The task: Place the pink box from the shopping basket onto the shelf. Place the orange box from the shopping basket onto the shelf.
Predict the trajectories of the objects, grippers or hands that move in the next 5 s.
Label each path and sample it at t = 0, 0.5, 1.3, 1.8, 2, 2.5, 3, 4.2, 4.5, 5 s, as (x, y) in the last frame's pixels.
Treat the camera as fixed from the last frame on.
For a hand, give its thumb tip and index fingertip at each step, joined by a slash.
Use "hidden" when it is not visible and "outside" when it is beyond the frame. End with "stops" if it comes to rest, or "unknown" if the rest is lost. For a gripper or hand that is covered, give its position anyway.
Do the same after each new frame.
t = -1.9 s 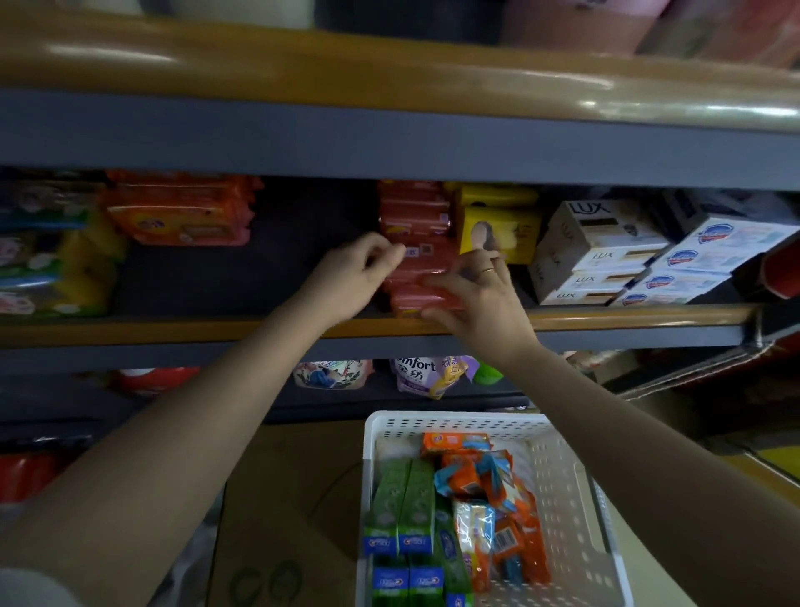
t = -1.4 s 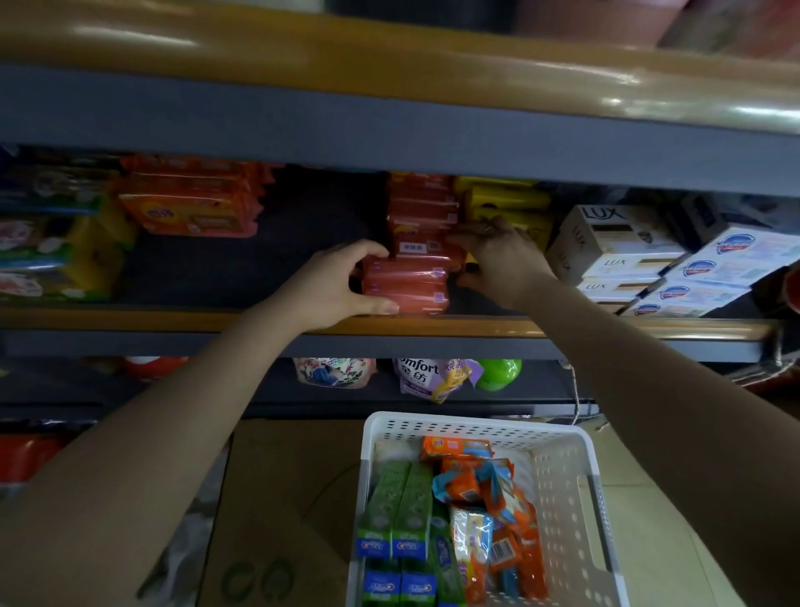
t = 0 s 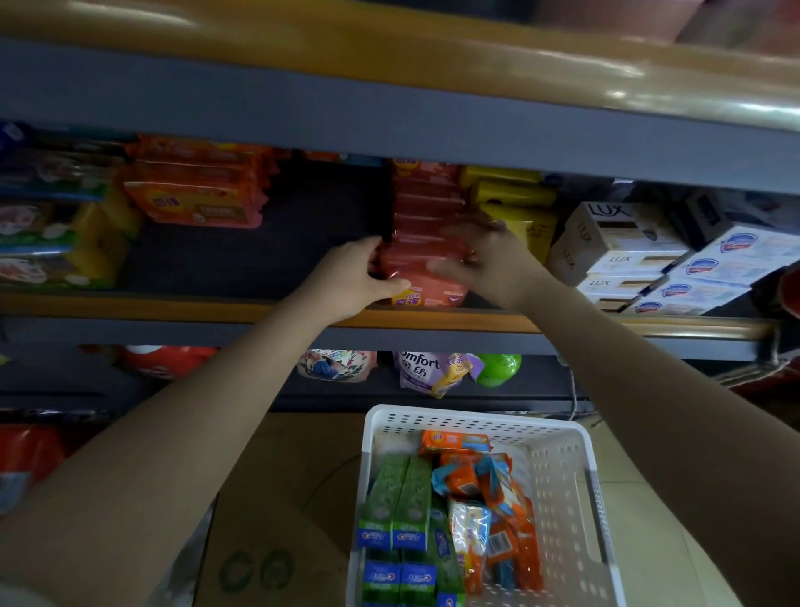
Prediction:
orange and blue soap pack: (499, 483) (499, 483) (501, 477) (587, 496) (572, 489) (385, 310) (340, 260) (331, 160) (332, 157) (311, 156)
orange and blue soap pack: (456, 474) (456, 474) (466, 472) (473, 474) (430, 448) (215, 259) (196, 268) (238, 254) (251, 245) (264, 241)
left hand: (411, 285)/(406, 246) (403, 281)/(396, 233) (458, 471)/(451, 445) (467, 479)/(454, 439) (428, 463)/(393, 425) (209, 279)/(218, 222) (223, 296)/(213, 276) (248, 259)/(230, 204) (257, 252)/(248, 204) (256, 242)/(242, 187)
right hand: (422, 262)/(441, 230) (439, 283)/(450, 231) (495, 509)/(497, 461) (574, 459)/(545, 458) (582, 423)/(536, 444) (418, 249)/(354, 278) (346, 255)/(354, 245) (360, 178)/(333, 127) (340, 152)/(358, 117) (291, 163)/(275, 123)

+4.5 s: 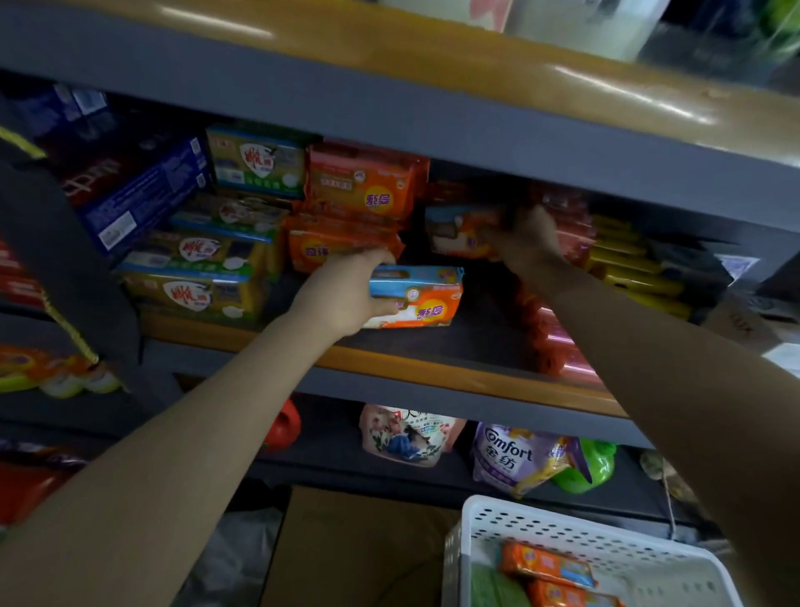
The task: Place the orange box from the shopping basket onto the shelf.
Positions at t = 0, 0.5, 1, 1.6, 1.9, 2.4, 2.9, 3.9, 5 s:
orange and blue soap pack: (462, 232) (438, 230) (462, 224) stops
orange and blue soap pack: (412, 297) (422, 293) (429, 261) (420, 278) (464, 260) (452, 242) (475, 241) stops
orange and blue soap pack: (549, 564) (549, 564) (549, 564) (549, 564) (549, 564) (549, 564) (549, 564) (557, 576) (380, 312)
orange and blue soap pack: (572, 596) (572, 596) (572, 596) (572, 596) (572, 596) (572, 596) (572, 596) outside (488, 296)
left hand: (402, 306)/(396, 262) (398, 297)/(392, 246) (452, 241)/(433, 202) (393, 267)/(394, 239) (408, 277)/(407, 262) (417, 272)/(411, 265) (540, 399)/(532, 392) (537, 562)/(533, 535) (379, 293)/(351, 266)
right hand: (479, 226)/(495, 200) (426, 233)/(415, 198) (520, 226)/(506, 224) (432, 281)/(433, 234) (478, 267)/(486, 220) (466, 255)/(459, 200) (592, 374)/(602, 386) outside/(656, 598) (505, 280)/(525, 270)

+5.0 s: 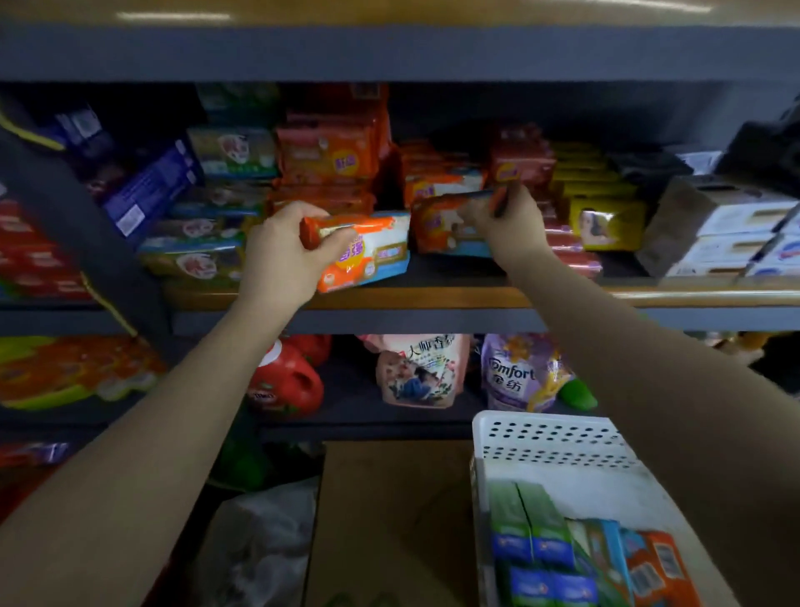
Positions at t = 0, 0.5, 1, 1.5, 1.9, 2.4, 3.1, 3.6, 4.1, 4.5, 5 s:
orange and blue soap pack: (359, 250) (403, 246) (441, 216) (440, 206) stops
orange and blue soap pack: (452, 223) (434, 204) (441, 186) stops
orange and blue soap pack: (600, 557) (600, 557) (600, 557) (600, 557) (600, 557) (610, 571) (587, 379) (425, 209) (398, 257) (393, 265) (401, 184)
orange and blue soap pack: (642, 573) (642, 573) (642, 573) (642, 573) (642, 573) outside (667, 432) (512, 227) (480, 251) (480, 264) (529, 227)
left hand: (350, 228)/(325, 213) (387, 250)/(381, 220) (417, 209)/(406, 178) (480, 372)/(481, 367) (582, 473)/(576, 470) (598, 577)/(590, 537) (584, 397)/(562, 354) (406, 248)/(406, 208) (393, 210)/(372, 237) (382, 240)/(356, 263) (407, 202)/(381, 151)
right hand: (462, 203)/(482, 194) (457, 203)/(459, 167) (455, 221)/(464, 190) (587, 261)/(597, 265) (676, 544)/(665, 527) (652, 582)/(644, 557) (699, 423)/(688, 415) (528, 254)/(528, 219) (509, 229)/(509, 243) (483, 252)/(504, 262) (545, 217)/(557, 209)

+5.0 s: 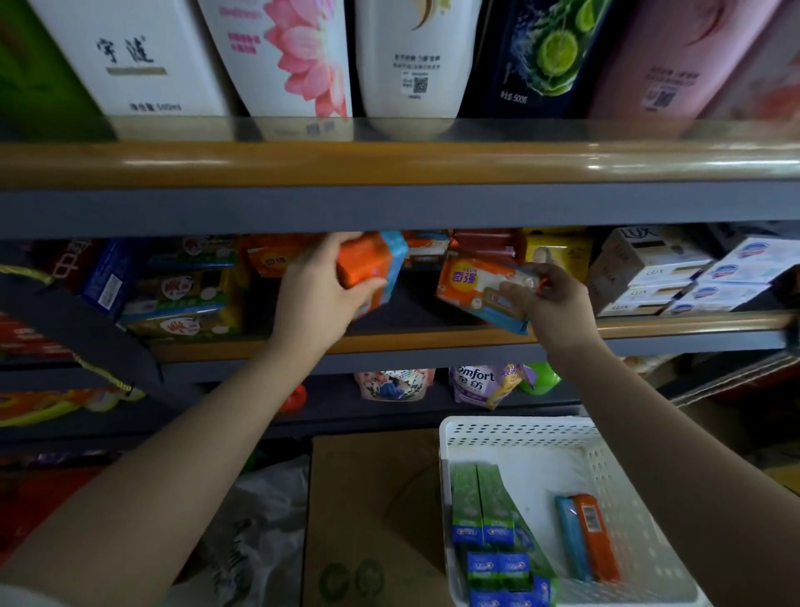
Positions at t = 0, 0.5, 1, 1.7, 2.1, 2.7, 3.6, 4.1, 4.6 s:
orange and blue soap pack: (371, 267) (377, 317) (377, 320) (416, 281) (407, 279) (394, 274) stops
orange and blue soap pack: (486, 289) (438, 288) (409, 260) (407, 251) stops
orange and blue soap pack: (588, 537) (588, 537) (588, 537) (588, 537) (588, 537) (588, 536) (548, 369) (440, 296) (401, 301)
left hand: (377, 277)/(351, 228) (404, 343)/(377, 313) (389, 302)/(343, 269) (364, 298)/(345, 269) (375, 361)/(374, 354) (526, 444)/(516, 430) (385, 345)/(387, 326) (377, 300)/(362, 281) (366, 305)/(368, 262)
right hand: (500, 281)/(511, 269) (445, 268)/(455, 259) (430, 254)/(439, 222) (441, 283)/(439, 245) (439, 290)/(453, 255) (590, 509)/(602, 512) (591, 356)/(516, 352) (433, 310)/(427, 268) (409, 305)/(393, 258)

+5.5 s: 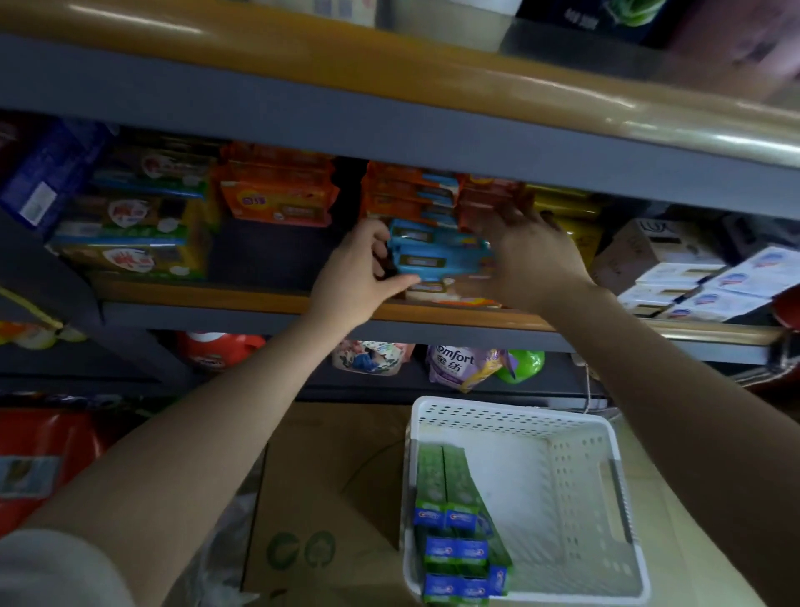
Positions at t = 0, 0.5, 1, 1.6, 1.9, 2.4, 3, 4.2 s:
orange and blue soap pack: (425, 234) (412, 246) (357, 232) (404, 236) stops
orange and blue soap pack: (444, 270) (490, 256) (422, 282) (428, 279) (392, 269) (398, 265) (405, 262) (412, 276)
left hand: (414, 276)/(392, 240) (393, 260)/(402, 214) (340, 230)/(315, 189) (384, 239)/(379, 219) (377, 300)/(355, 251) (390, 277)/(356, 201) (406, 287)/(347, 182) (391, 421)/(408, 380)
right hand: (455, 281)/(474, 216) (475, 251)/(503, 193) (433, 295)/(442, 256) (447, 293)/(474, 256) (412, 274)/(456, 215) (418, 279)/(424, 207) (397, 281)/(421, 193) (447, 294)/(454, 256)

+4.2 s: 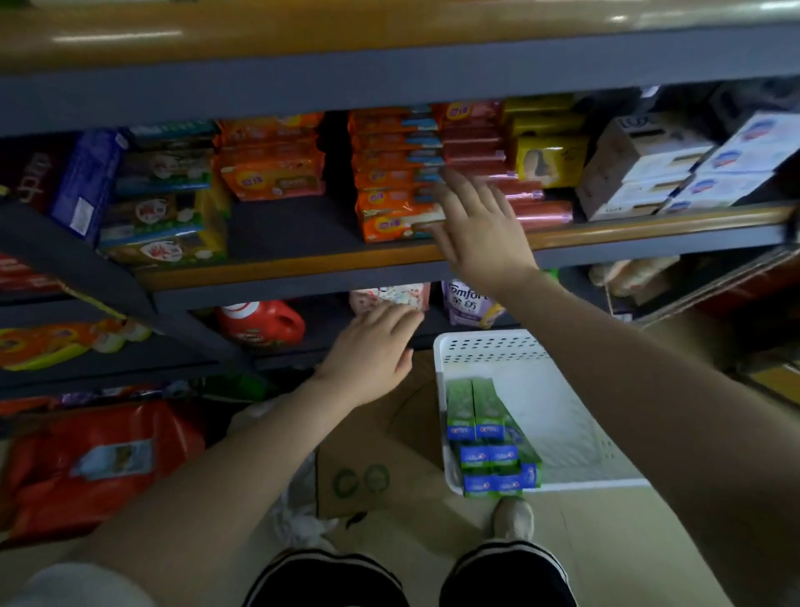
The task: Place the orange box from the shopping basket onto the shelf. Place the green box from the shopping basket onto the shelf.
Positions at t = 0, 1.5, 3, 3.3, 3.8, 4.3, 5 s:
green toothpaste box: (460, 409) (361, 473) outside outside hidden hidden outside
green toothpaste box: (488, 408) (447, 398) outside outside outside (109, 497) outside
left hand: (407, 350)/(417, 313) (347, 494)/(298, 478) outside outside outside (53, 493)/(60, 476) outside
right hand: (435, 228)/(437, 193) (472, 435)/(481, 431) outside outside (107, 478)/(117, 477) (183, 468)/(185, 453) outside

